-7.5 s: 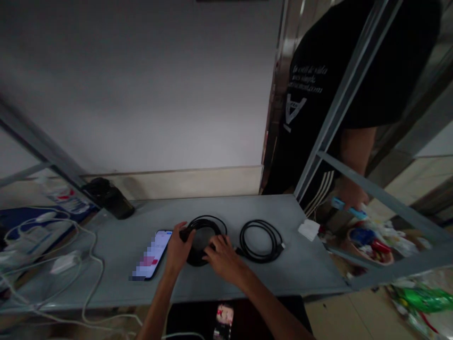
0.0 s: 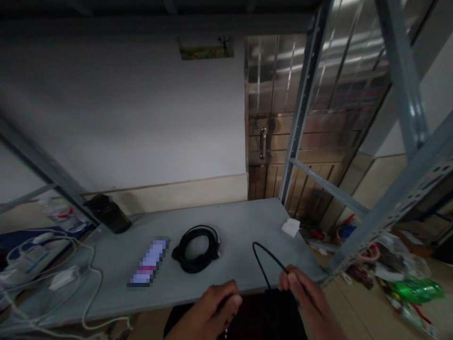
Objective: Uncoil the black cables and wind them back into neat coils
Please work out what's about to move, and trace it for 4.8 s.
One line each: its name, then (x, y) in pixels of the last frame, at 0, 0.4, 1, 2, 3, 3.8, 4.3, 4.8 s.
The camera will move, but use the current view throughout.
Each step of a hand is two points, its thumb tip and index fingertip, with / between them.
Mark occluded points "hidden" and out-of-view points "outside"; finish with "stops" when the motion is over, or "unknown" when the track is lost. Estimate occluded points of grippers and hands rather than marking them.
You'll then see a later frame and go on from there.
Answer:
black cable: (269, 266) (256, 294) (262, 304) (252, 312) (251, 313) (196, 248) (200, 250) (238, 248)
left hand: (239, 299)/(235, 314) (235, 274)/(235, 292) (241, 287)/(241, 299) (240, 329)/(238, 318) (244, 325)/(243, 323) (180, 267)/(194, 263) (188, 272)/(191, 252) (222, 267)/(227, 251)
right hand: (291, 278)/(285, 290) (265, 298)/(253, 310) (268, 294)/(257, 326) (276, 302)/(263, 327) (268, 305)/(256, 316) (199, 270)/(202, 262) (193, 279)/(200, 262) (245, 274)/(243, 260)

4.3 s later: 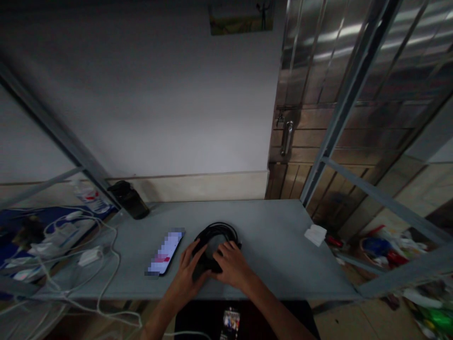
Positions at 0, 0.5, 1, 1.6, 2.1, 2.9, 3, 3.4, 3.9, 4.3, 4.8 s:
black cable: (215, 246) (256, 249) (263, 242) stops
left hand: (204, 267)/(207, 248) (239, 267)/(245, 251) (213, 262)/(212, 244) (207, 260)/(206, 247) (207, 261)/(207, 250) (206, 261)/(208, 252) stops
right hand: (209, 276)/(215, 259) (263, 279)/(261, 263) (279, 262)/(287, 234) (282, 255)/(287, 235) (282, 255)/(288, 234) (282, 255)/(289, 235) (282, 255)/(288, 235) (281, 256)/(288, 235) (280, 261)/(286, 238) (279, 264)/(283, 240) (251, 262)/(258, 256)

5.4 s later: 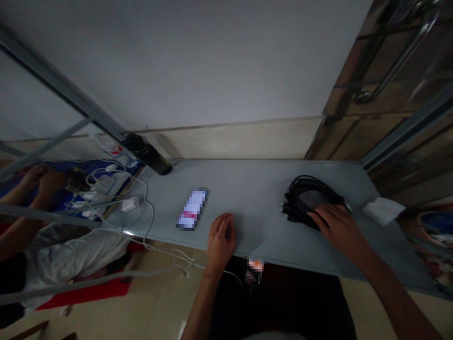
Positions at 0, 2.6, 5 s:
black cable: (313, 200) outside (313, 297)
left hand: (231, 225)/(236, 217) (315, 290)/(303, 233) (145, 281)/(173, 268)

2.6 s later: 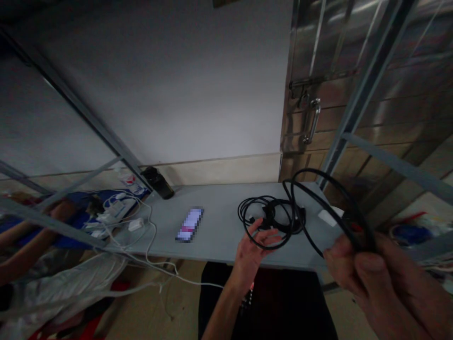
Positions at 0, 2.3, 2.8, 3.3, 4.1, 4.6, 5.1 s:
black cable: (319, 203) (266, 256) (267, 264) (262, 248) (233, 252) (235, 248) (223, 242)
left hand: (261, 244)/(262, 220) (166, 245)/(180, 248) (121, 257)/(135, 260) (182, 251)/(187, 251) (234, 245)/(236, 244) (220, 233)/(228, 233) (211, 225)/(218, 229)
right hand: (349, 250)/(328, 255) (360, 268)/(336, 269) unknown

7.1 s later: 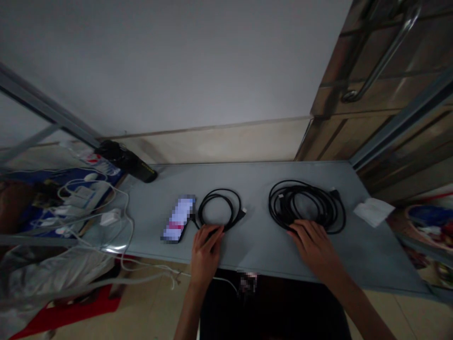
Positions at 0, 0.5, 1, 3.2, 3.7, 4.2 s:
black cable: (294, 205) (309, 200) (392, 220) (297, 308) (253, 276) (248, 295)
left hand: (220, 236)/(226, 228) (220, 236)/(225, 228) (233, 254)/(229, 236) (198, 317)/(208, 293) unknown
right hand: (292, 233)/(290, 229) (306, 221)/(307, 217) (443, 280)/(429, 278) outside/(375, 316) (246, 330)/(233, 313) outside

